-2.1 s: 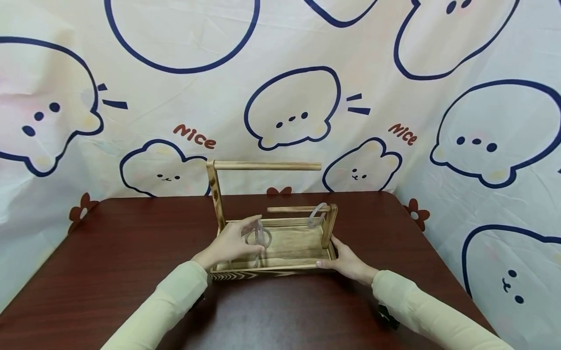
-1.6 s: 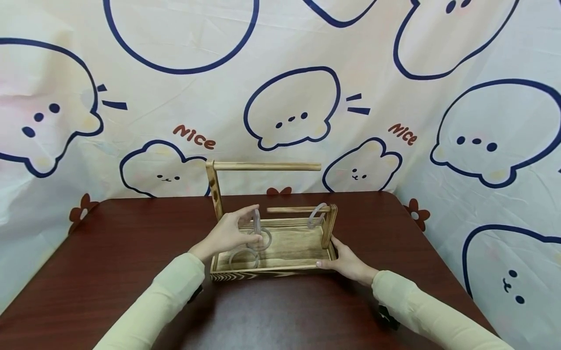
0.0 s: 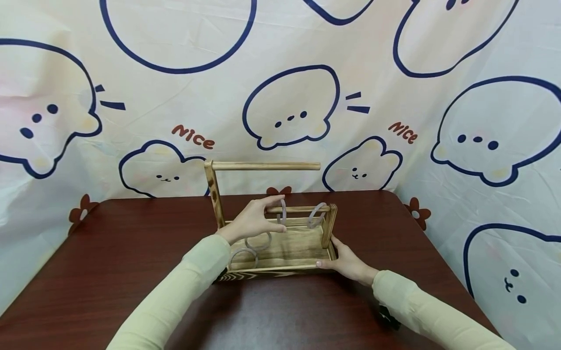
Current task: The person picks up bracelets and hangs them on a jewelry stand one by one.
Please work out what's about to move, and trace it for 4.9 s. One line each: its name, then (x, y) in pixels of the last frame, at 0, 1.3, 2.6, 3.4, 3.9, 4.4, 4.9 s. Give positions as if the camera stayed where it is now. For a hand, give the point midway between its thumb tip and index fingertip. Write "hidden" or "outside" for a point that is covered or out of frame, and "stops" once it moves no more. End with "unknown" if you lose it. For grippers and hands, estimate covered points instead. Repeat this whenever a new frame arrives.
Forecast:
left hand: (281, 211) (291, 213) (283, 201) (256, 212) (245, 241) (227, 260) (209, 249)

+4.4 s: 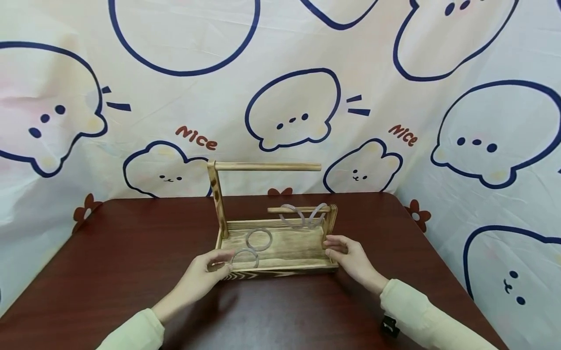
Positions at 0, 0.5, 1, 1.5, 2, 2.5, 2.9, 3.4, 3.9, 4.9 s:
left hand: (229, 259) (211, 248) (218, 249) stops
right hand: (319, 244) (302, 253) (291, 256) (275, 249) (257, 241) (252, 239) (248, 239) (250, 241) (255, 245) (255, 246)

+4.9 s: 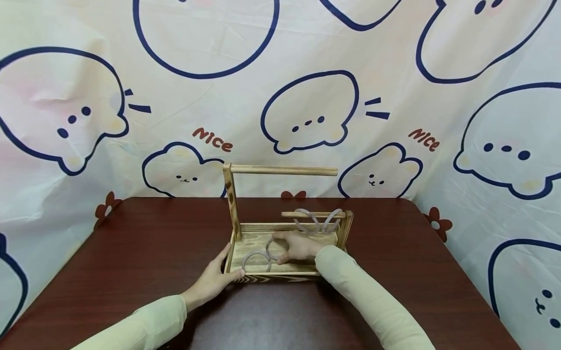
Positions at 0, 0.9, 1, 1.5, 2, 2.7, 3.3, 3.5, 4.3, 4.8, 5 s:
translucent pale lavender bangle: (278, 249) (273, 248) (271, 247) (263, 248) (260, 250) (262, 253) (267, 251) (271, 248) (296, 224) (316, 213) (324, 207)
right hand: (268, 249) (262, 245) (260, 246) (251, 247) (247, 249) (251, 251) (257, 250) (261, 247) (286, 223) (306, 209) (315, 204)

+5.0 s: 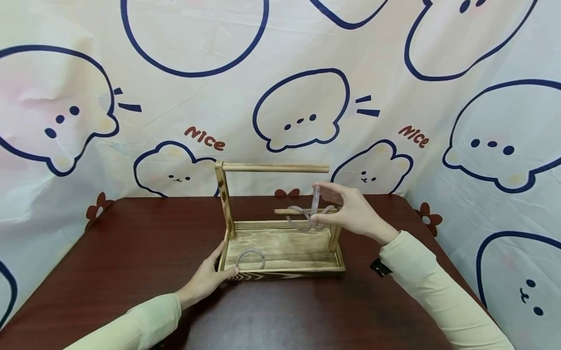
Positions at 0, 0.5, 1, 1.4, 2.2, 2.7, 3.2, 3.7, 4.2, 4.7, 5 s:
translucent pale lavender bangle: (315, 203) (329, 193) (333, 186) (331, 179) (325, 168) (316, 167) (304, 165) (290, 165) (279, 164) (266, 165) (260, 168)
right hand: (306, 201) (321, 190) (326, 183) (323, 175) (316, 167) (307, 164) (295, 164) (281, 164) (269, 162) (256, 165) (251, 167)

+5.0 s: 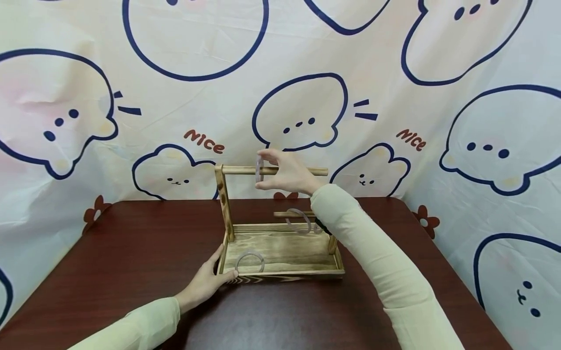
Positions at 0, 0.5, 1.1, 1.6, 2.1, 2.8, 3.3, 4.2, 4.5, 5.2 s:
right hand: (250, 170) (245, 173) (244, 177) (243, 175) (244, 167) (257, 172) (272, 211) (251, 250) (246, 257) (246, 260)

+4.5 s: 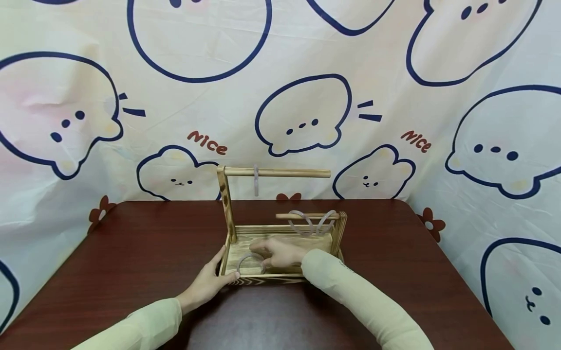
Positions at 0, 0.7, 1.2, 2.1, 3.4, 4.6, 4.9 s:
translucent pale lavender bangle: (252, 265) (254, 263) (259, 257) (258, 256) (250, 246) (249, 240) (250, 239)
right hand: (248, 258) (248, 261) (254, 255) (249, 257) (241, 244) (237, 238) (239, 237)

